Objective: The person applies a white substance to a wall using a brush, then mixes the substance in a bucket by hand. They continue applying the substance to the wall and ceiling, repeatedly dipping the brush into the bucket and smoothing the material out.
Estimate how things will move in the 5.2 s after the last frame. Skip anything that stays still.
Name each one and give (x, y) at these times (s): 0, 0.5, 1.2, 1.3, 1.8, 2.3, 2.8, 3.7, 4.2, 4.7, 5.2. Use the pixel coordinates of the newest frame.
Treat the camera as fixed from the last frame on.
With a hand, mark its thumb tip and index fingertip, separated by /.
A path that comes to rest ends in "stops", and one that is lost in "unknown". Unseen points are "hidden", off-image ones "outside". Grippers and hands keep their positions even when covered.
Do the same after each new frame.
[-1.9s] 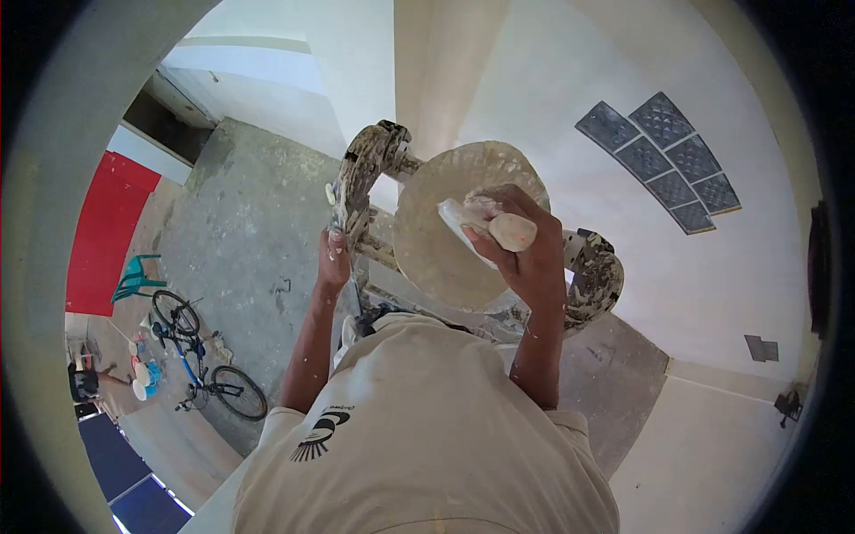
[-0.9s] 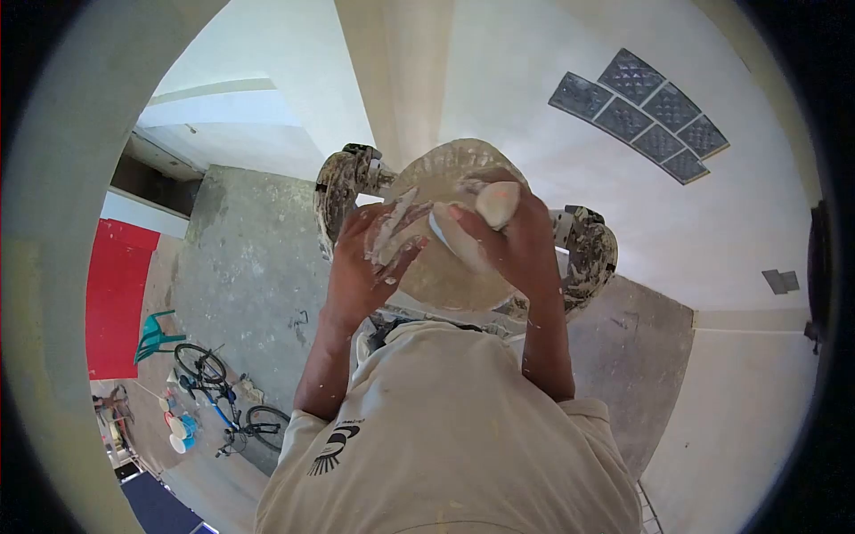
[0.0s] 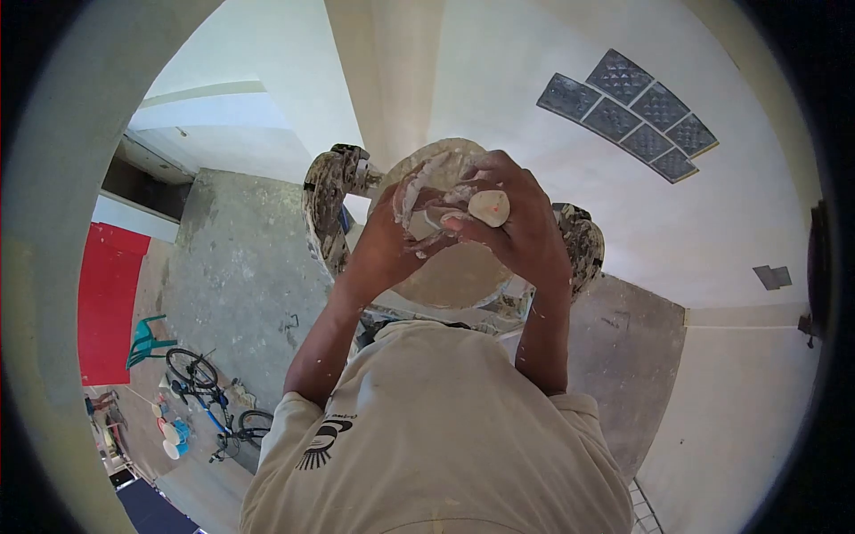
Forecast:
wide wooden paint brush: (476, 211) (481, 204) (486, 193) (494, 191) (492, 201) (501, 227) (493, 222) (480, 214) (473, 219) (448, 224) (478, 214)
left hand: (454, 237)/(446, 188) (470, 236)/(446, 175) (458, 232)/(431, 167) (458, 231)/(433, 164) (475, 236)/(448, 177) (473, 254)/(475, 211) (471, 245)/(466, 210) (327, 256)/(322, 241) (328, 259)/(327, 231) (324, 258)/(330, 236) (349, 258)/(341, 237)
right hand: (450, 224)/(465, 191) (495, 204)/(510, 191) (460, 207)/(482, 190) (475, 203)/(483, 195) (597, 169)/(546, 155) (617, 161)/(524, 131) (488, 215)/(506, 200) (541, 216)/(546, 214) (534, 217)/(542, 211) (450, 214)/(461, 212) (513, 197)/(526, 191)

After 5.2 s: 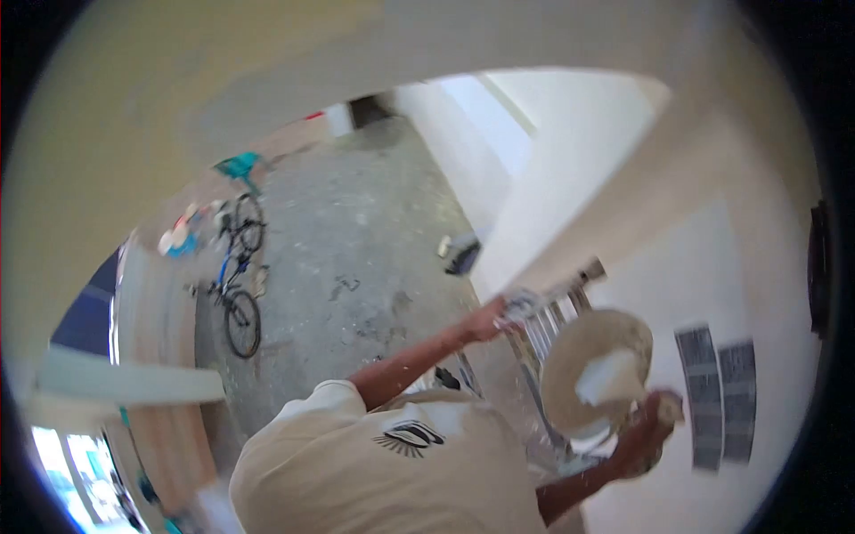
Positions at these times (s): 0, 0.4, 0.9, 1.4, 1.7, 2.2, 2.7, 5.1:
wide wooden paint brush: (623, 384) (621, 395) (624, 404) (637, 407) (641, 404) (657, 408) (663, 402) hidden
right hand: (652, 395)/(654, 396) (669, 393)/(664, 395) (661, 395)/(657, 393) (687, 424)/(678, 421) (683, 433)/(684, 429) (693, 444)/(691, 440) (696, 454)/(696, 442) unknown

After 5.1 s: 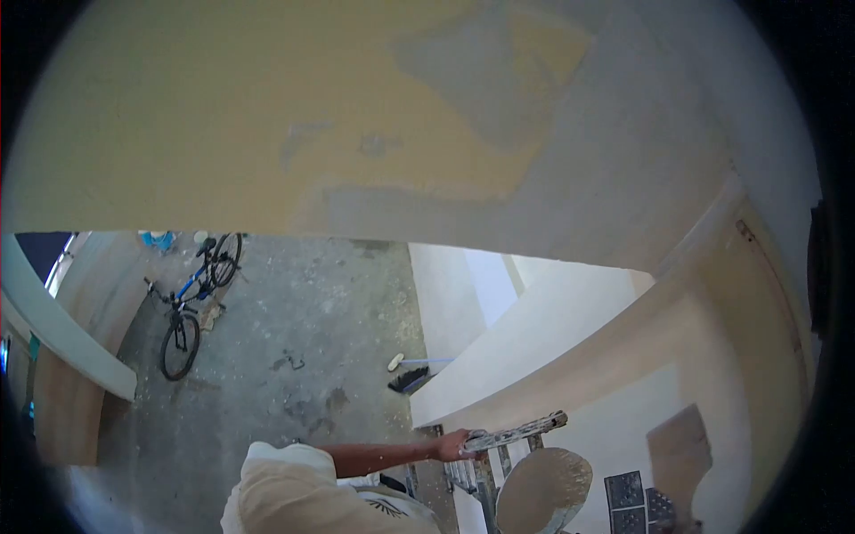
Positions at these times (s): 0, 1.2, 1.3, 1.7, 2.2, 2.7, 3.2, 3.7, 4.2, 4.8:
wide wooden paint brush: hidden (663, 42) (632, 119) (573, 135) outside (618, 42) (659, 32) (496, 268) (539, 209) (514, 221)

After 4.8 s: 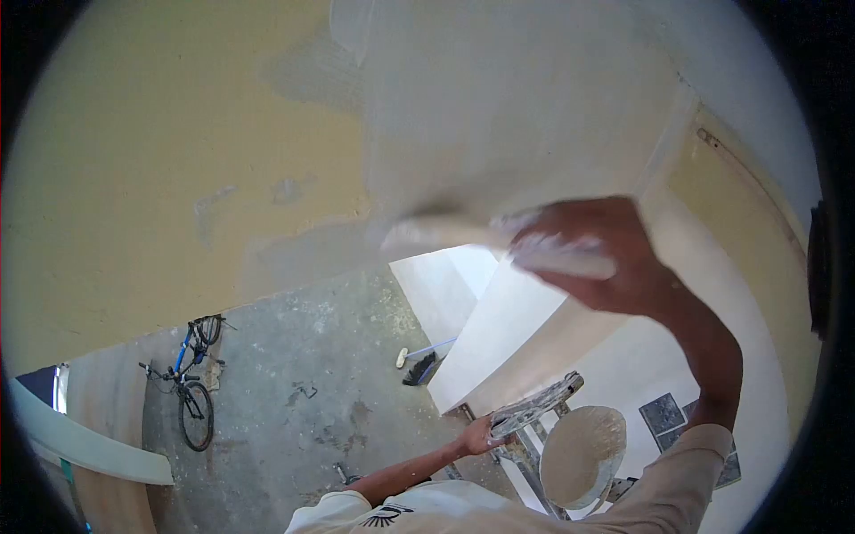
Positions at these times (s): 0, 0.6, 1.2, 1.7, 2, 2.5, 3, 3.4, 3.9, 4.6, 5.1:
wide wooden paint brush: (468, 236) (507, 191) (475, 278) outside hidden (348, 211) hidden hidden (380, 165) (257, 75) (185, 75)
right hand: (532, 274)/(536, 248) (572, 228)/(579, 187) (518, 306)/(516, 280) unknown

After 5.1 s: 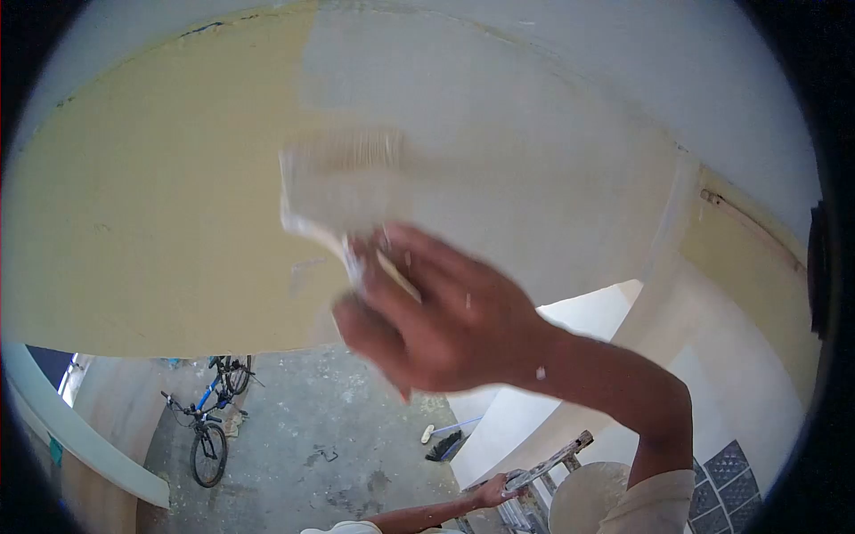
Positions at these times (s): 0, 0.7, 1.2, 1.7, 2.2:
wide wooden paint brush: (345, 203) (460, 268) (497, 185) (569, 112) (486, 364)
right hand: (370, 303)/(379, 294) (499, 350)/(501, 341) (538, 274)/(536, 262) (584, 189)/(580, 168) (521, 409)/(514, 400)

